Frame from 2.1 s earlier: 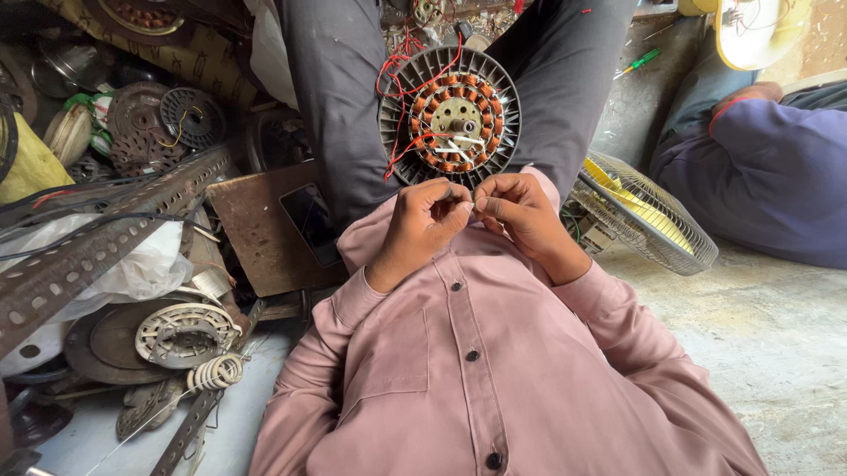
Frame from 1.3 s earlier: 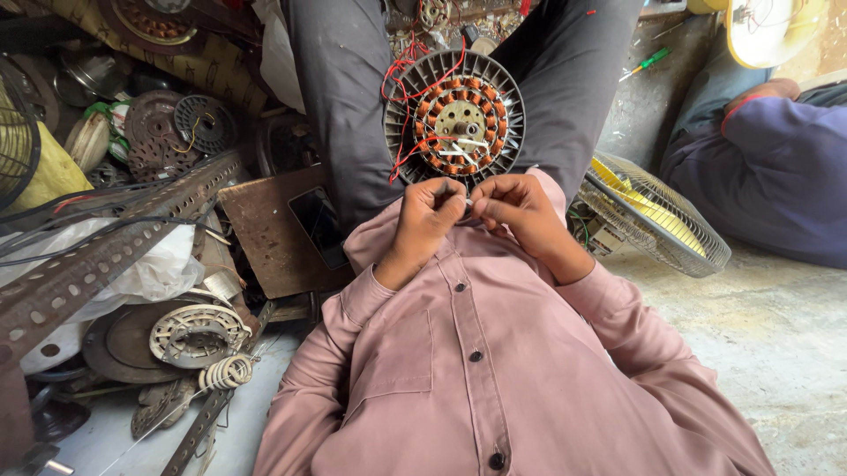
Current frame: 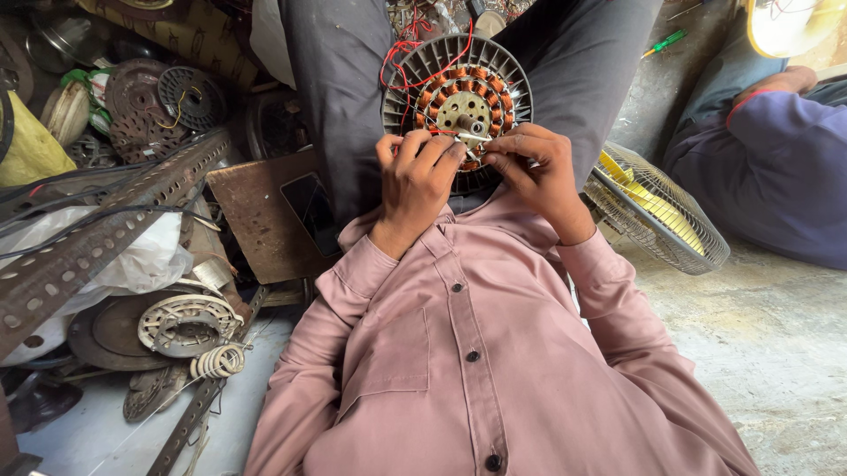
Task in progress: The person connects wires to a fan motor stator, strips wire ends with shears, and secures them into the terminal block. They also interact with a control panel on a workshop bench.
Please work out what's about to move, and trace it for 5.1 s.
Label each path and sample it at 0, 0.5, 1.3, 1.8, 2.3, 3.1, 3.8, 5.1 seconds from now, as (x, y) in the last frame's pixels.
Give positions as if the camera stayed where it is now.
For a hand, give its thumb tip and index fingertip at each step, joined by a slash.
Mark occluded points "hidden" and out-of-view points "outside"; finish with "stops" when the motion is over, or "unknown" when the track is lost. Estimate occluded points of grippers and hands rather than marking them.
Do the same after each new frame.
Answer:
left hand: (458, 153)/(460, 145) (464, 159)/(461, 141) (463, 159)/(459, 150) (465, 156)/(463, 146) (471, 161)/(469, 146) (471, 154)/(464, 148) (454, 149)/(459, 136) (463, 182)/(468, 170)
right hand: (489, 157)/(489, 145) (482, 154)/(486, 143) (482, 156)/(484, 145) (485, 154)/(484, 143) (484, 155)/(484, 143) (478, 155)/(479, 143) (471, 158)/(475, 141) (498, 161)/(501, 150)

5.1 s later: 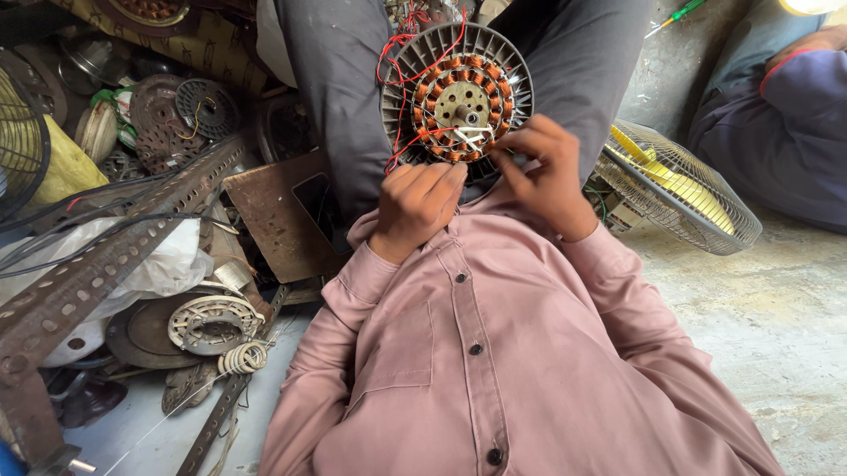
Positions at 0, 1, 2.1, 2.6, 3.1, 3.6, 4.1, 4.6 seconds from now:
left hand: (461, 176)/(464, 164) (461, 152)/(463, 140) (457, 153)/(461, 142) (464, 150)/(468, 137) (466, 147)/(474, 134) (466, 149)/(459, 148) (462, 149)/(455, 149) (461, 143)/(458, 128)
right hand: (495, 152)/(496, 141) (473, 158)/(476, 142) (476, 154)/(481, 144) (483, 150)/(490, 142) (490, 143)/(494, 134) (480, 145)/(476, 127) stops

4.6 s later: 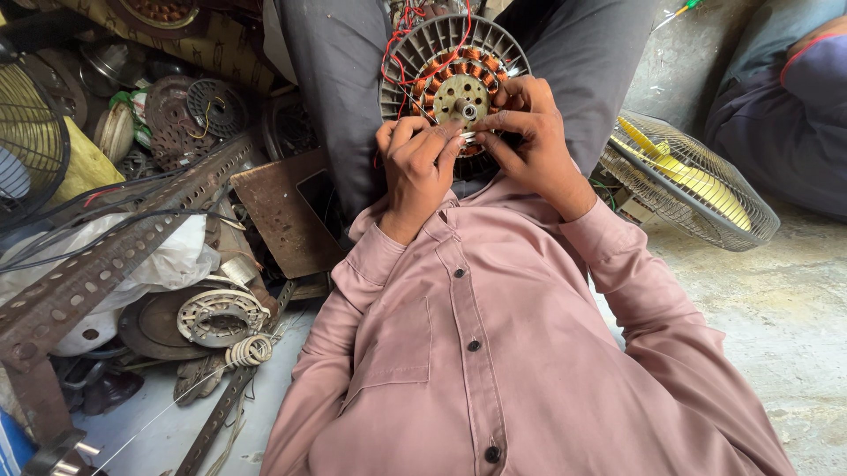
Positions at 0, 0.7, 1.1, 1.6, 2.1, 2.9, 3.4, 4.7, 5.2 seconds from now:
right hand: (483, 140)/(478, 123) (484, 141)/(481, 126) (483, 140)/(480, 126) (481, 141)/(481, 125) (485, 140)/(481, 125) (481, 142)/(478, 128) (489, 142)/(491, 123) (496, 136)/(495, 120) (481, 142)/(473, 130)

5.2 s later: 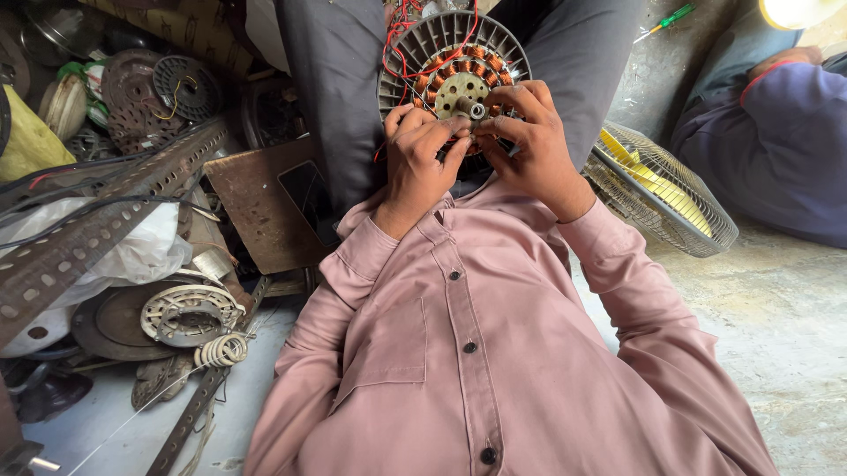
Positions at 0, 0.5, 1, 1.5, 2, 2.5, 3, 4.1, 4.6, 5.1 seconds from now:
fan motor stator with copper coils in black housing: (457, 91) (455, 91) (451, 90) (453, 96) (449, 101) (450, 108) (453, 103) (456, 98) (461, 102) (461, 103)
red twisted wires: (400, 56) (400, 56) (400, 56) (400, 56) (389, 31) hidden hidden (407, 62) (408, 41) (396, 40)
left hand: (466, 140)/(465, 122) (448, 144)/(447, 129) (453, 140)/(455, 126) (435, 139)/(444, 122) (438, 112)/(422, 120) (441, 79)/(424, 88) (440, 91)/(417, 94) (430, 118)/(406, 115) (404, 105)/(388, 95) (366, 60)/(363, 62)
right hand: (481, 142)/(475, 129) (478, 144)/(475, 129) (475, 146)/(463, 130) (473, 147)/(464, 132) (473, 155)/(459, 139) (478, 159)/(459, 147) (475, 161)/(469, 146) stops

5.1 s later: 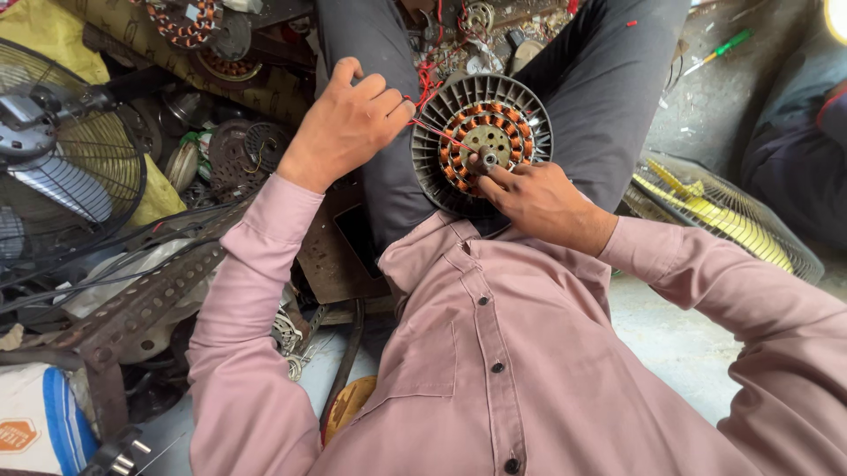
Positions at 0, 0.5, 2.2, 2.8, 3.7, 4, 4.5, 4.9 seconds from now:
fan motor stator with copper coils in black housing: (484, 144) (471, 150) (455, 156) (455, 157) (468, 150) (476, 146) (488, 144) (483, 146)
red twisted wires: (423, 95) (413, 100) (412, 105) (446, 130) (420, 96) (439, 109) (450, 102) (442, 105)
left hand: (397, 113)/(394, 115) (401, 128)/(393, 116) (374, 61)/(375, 20) (444, 130)/(425, 127) (430, 151)/(410, 146) (458, 172)/(444, 165) (477, 169)/(464, 169) (462, 170)/(449, 168)

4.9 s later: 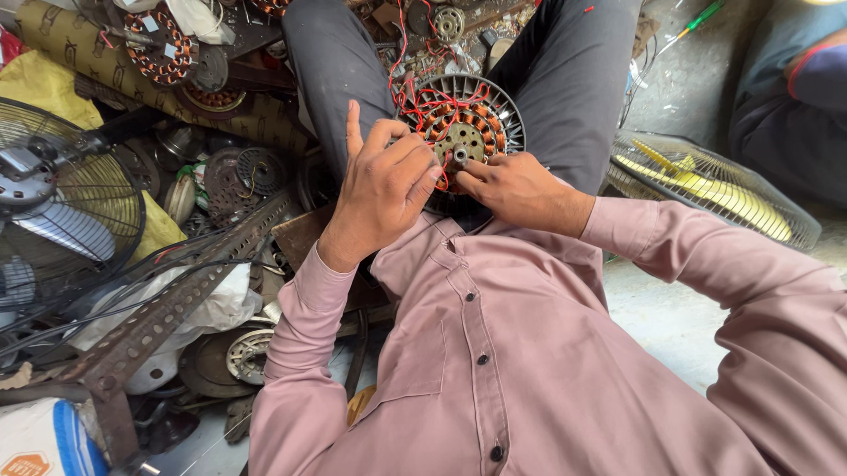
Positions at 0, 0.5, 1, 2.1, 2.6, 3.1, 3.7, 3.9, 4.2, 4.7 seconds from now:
fan motor stator with copper coils in black housing: (458, 143) (446, 151) (437, 154) (428, 146) stops
red twisted wires: (413, 108) (383, 121) (371, 123) (362, 127) (363, 126) (371, 120) stops
orange-handled shears: hidden hidden hidden hidden hidden outside (434, 208) (454, 222) (470, 226) (421, 198)
left hand: (439, 168)/(428, 168) (355, 154)/(357, 165) (357, 152)/(350, 155) (352, 164)/(348, 173) (353, 156)/(355, 167) (359, 160)/(364, 167) (367, 162)/(371, 164) stops
right hand: (481, 193)/(473, 181) (489, 199)/(477, 184) (499, 199)/(483, 187) (528, 57)/(526, 59) outside outside (438, 233)/(440, 223) (459, 246)/(456, 246) (489, 243)/(473, 240) (419, 223)/(417, 213)

